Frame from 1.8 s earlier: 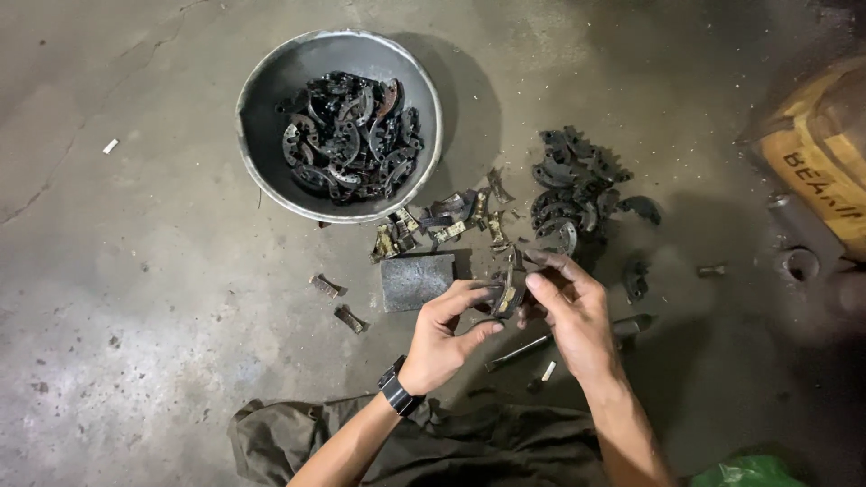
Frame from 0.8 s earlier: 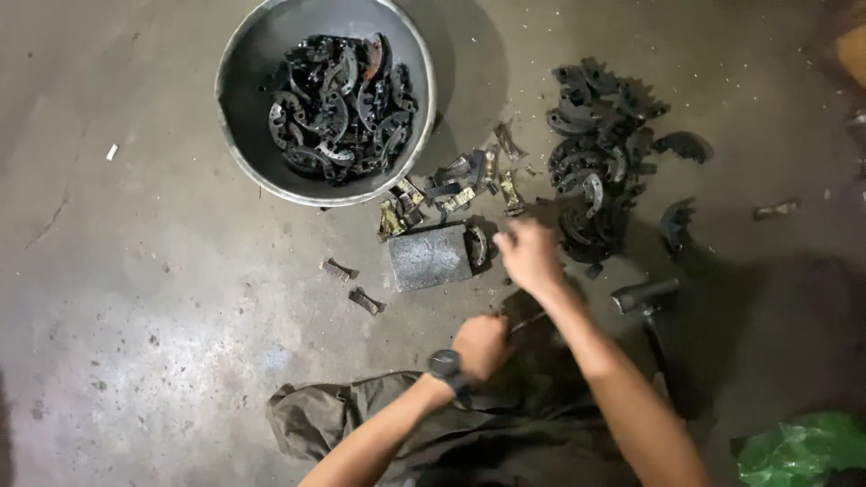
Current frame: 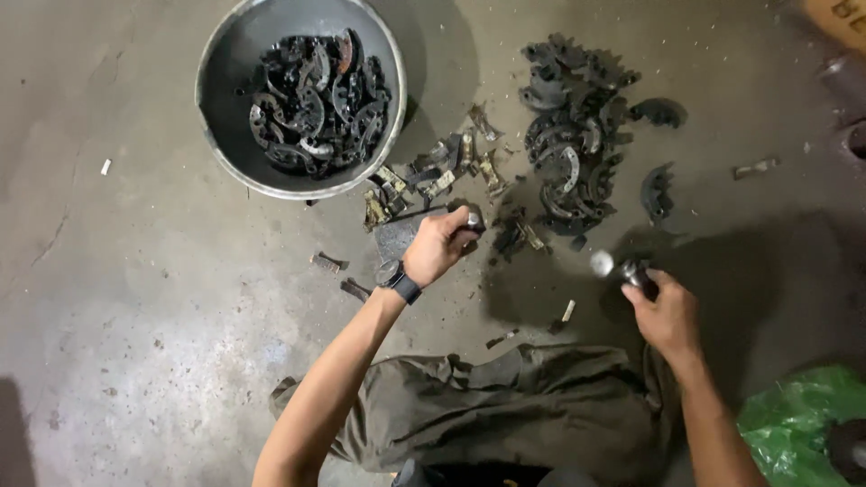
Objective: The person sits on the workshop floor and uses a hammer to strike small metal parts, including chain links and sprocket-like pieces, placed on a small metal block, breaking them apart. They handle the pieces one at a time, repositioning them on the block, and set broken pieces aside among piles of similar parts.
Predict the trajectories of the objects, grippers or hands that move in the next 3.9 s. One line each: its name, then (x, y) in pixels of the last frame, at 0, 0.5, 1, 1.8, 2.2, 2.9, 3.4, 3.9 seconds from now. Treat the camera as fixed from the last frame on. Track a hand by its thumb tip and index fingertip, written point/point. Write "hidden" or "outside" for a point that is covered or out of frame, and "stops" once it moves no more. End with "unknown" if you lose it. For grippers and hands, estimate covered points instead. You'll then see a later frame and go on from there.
metal hammer: (637, 277) (574, 291) (555, 282) (562, 258) (590, 284) (590, 282) (601, 291) (591, 282)
steel chisel: (471, 223) (474, 230) (483, 236) (462, 215) (394, 219) (444, 201) (469, 208) (479, 209)
left hand: (473, 233)/(469, 223) (477, 239)/(470, 234) (481, 241)/(486, 233) (474, 228)/(469, 215) (399, 224)/(392, 217) (451, 205)/(449, 197) (477, 219)/(455, 213) (479, 222)/(471, 210)
right hand: (629, 286)/(645, 274) (566, 310)/(563, 299) (537, 287)/(541, 270) (543, 264)/(551, 231) (588, 296)/(594, 273) (495, 228)/(500, 210) (596, 308)/(617, 286) (583, 294)/(596, 273)

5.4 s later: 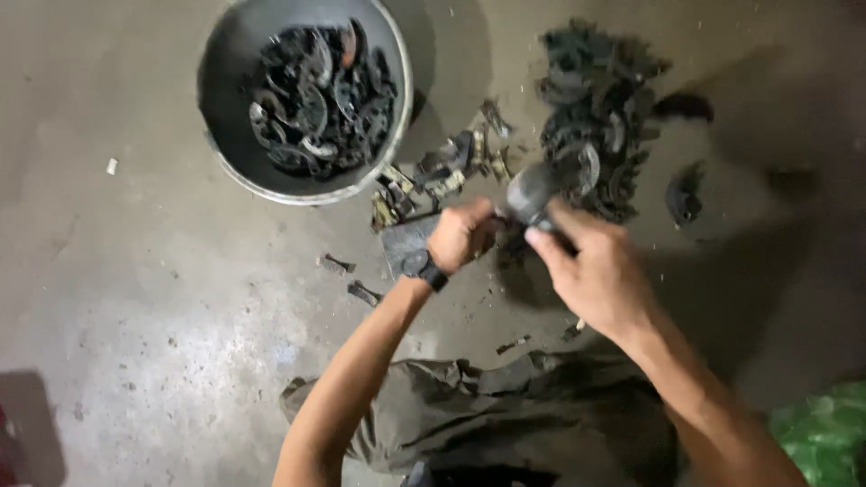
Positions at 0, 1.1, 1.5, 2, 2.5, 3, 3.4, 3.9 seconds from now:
metal hammer: (545, 219) (562, 253) (562, 258) (637, 306) (630, 311) (630, 311) (630, 311) (637, 296)
steel chisel: (492, 216) (494, 220) (504, 257) (490, 302) (490, 302) (467, 307) (435, 249) (486, 216)
curved dark metal clutch shoe: (473, 243) (473, 243) (473, 243) (470, 231) (485, 281) (469, 239) (470, 250) (470, 250)
left hand: (492, 225)/(493, 217) (497, 234)/(486, 223) (498, 277)/(501, 264) (474, 262)/(471, 234) (481, 258)/(486, 267) (478, 318)/(480, 303) (439, 256)/(432, 233) (485, 224)/(481, 216)
right hand: (531, 247)/(529, 218) (552, 270)/(554, 241) (551, 271)/(556, 264) (629, 321)/(649, 297) (501, 286)/(502, 262) (481, 239)/(488, 232) (546, 251)/(554, 235) (624, 306)/(650, 275)

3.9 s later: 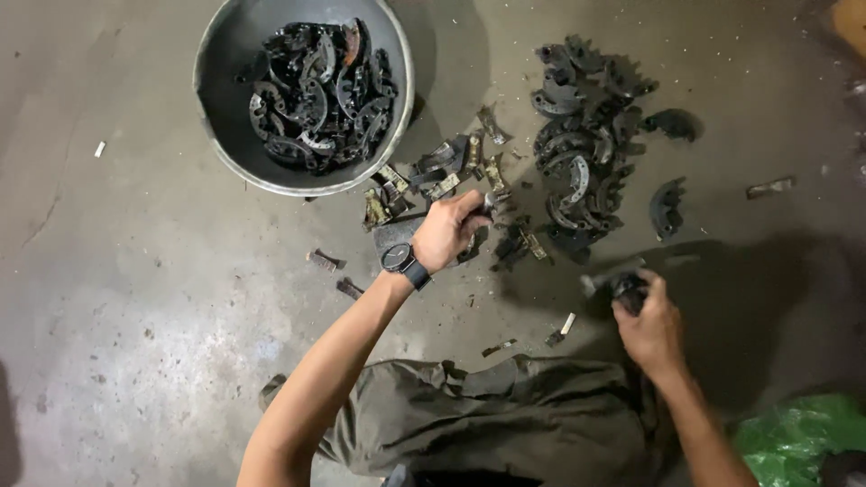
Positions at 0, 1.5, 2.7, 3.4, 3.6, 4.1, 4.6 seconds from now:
metal hammer: (629, 291) (558, 277) (573, 231) (542, 230) (547, 230) (548, 248) (543, 247)
steel chisel: (484, 206) (493, 210) (502, 208) (491, 212) (477, 203) stops
left hand: (483, 215)/(479, 206) (491, 222)/(479, 212) (494, 224)/(496, 212) (490, 226)/(487, 216) (485, 216)/(483, 210) (480, 213)/(471, 201) (482, 216)/(470, 206)
right hand: (616, 302)/(642, 272) (550, 295)/(545, 280) (559, 232)/(563, 223) (532, 242)/(535, 228) (538, 240)/(544, 220) (535, 257)/(542, 243) (531, 258)/(541, 244)

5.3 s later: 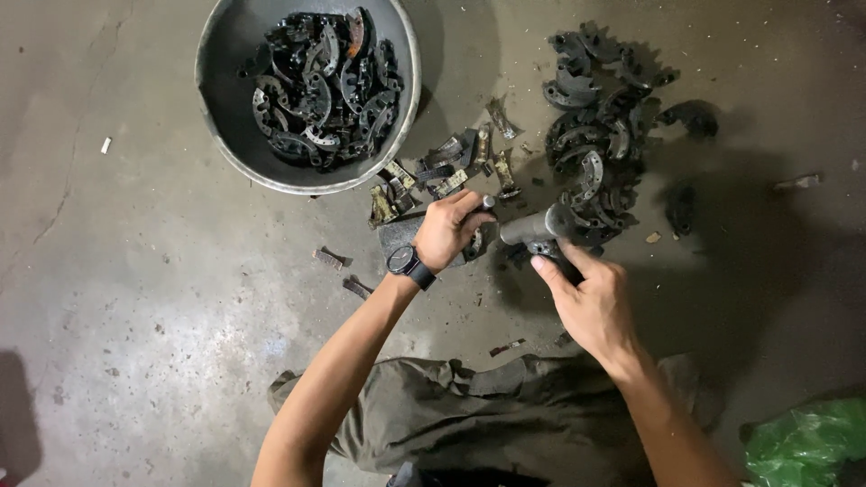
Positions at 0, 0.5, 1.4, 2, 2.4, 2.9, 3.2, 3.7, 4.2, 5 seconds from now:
metal hammer: (549, 252) (543, 195) (564, 229) (511, 266) (555, 277) (556, 280) (565, 278) (562, 252) (581, 255) (568, 283)
steel chisel: (486, 207) (489, 203) (457, 200) (468, 220) (483, 220) (489, 224) (497, 228) (502, 226) (490, 219) (487, 234)
left hand: (490, 218)/(478, 208) (486, 220)/(482, 205) (473, 210)/(469, 200) (475, 229)/(473, 215) (487, 230)/(473, 224) (493, 235)/(486, 227) (496, 237)/(489, 228) (488, 240)/(500, 224) (493, 230)/(497, 223) (491, 246)/(483, 236)
right hand: (538, 262)/(547, 242) (538, 214)/(538, 200) (557, 243)/(556, 225) (508, 280)/(508, 267) (547, 291)/(555, 262) (548, 297)/(551, 276) (556, 295)/(560, 268) (555, 267)/(556, 246) (571, 268)/(577, 246) (559, 296)/(564, 280)

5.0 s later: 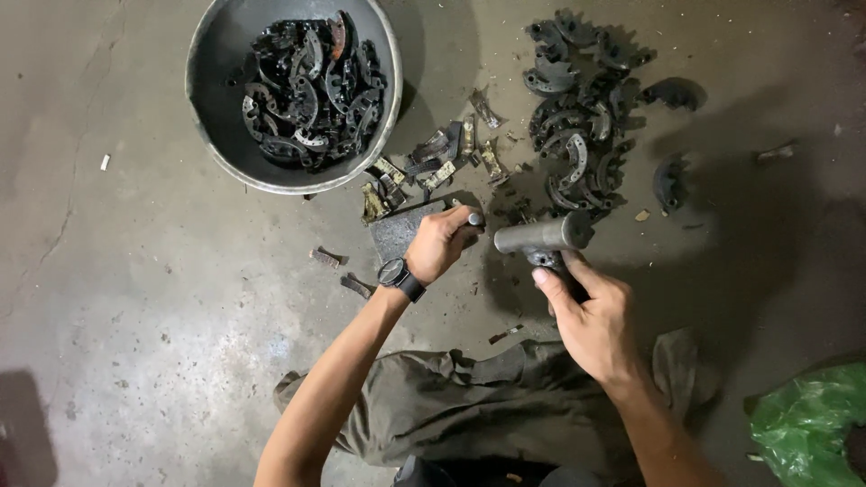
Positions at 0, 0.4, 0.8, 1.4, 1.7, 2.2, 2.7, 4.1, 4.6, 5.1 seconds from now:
metal hammer: (549, 261) (548, 263) (548, 253) (581, 248) (543, 241) (549, 261) (595, 273) (609, 276) (609, 276) (614, 265)
steel chisel: (472, 222) (481, 225) (494, 220) (496, 223) (478, 220) (473, 246) (479, 283) (479, 283) (485, 284) (449, 221)
curved dark metal clutch shoe: (457, 207) (457, 207) (457, 207) (457, 207) (457, 207) (457, 207) (429, 234) (456, 247) (450, 225) (458, 223)
left hand: (477, 234)/(468, 224) (478, 234)/(481, 222) (476, 232)/(489, 221) (481, 235)/(485, 225) (474, 232)/(474, 227) (481, 255)/(477, 250) (463, 230)/(460, 227) (454, 275)/(456, 263) (487, 296)/(486, 280) (450, 241)/(455, 216)
right hand: (541, 274)/(546, 259) (540, 277)/(543, 258) (536, 260)/(541, 246) (574, 253)/(575, 240) (532, 249)/(538, 232) (540, 269)/(552, 248) (589, 286)/(605, 256) (499, 257)/(508, 235) (470, 228)/(474, 218) (602, 278)/(630, 253)

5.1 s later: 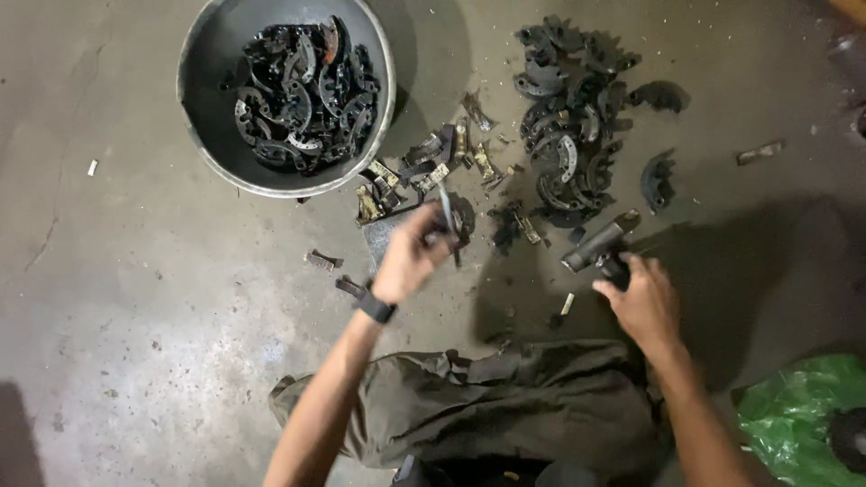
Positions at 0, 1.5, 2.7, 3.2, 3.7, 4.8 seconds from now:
metal hammer: (612, 266) (566, 285) (574, 271) (578, 229) (540, 234) (568, 282)
steel chisel: (449, 223) (490, 208) (500, 212) (497, 212) (483, 225) (414, 196)
left hand: (451, 243)/(455, 218) (477, 221)/(478, 215) (478, 231)/(492, 209) (474, 231)/(486, 212) (471, 236)/(485, 218) (424, 211)/(417, 206)
right hand: (600, 280)/(627, 255) (554, 299)/(557, 288) (556, 291)/(563, 285) (568, 237)/(567, 224) (534, 237)/(539, 227) (448, 230)/(459, 230)

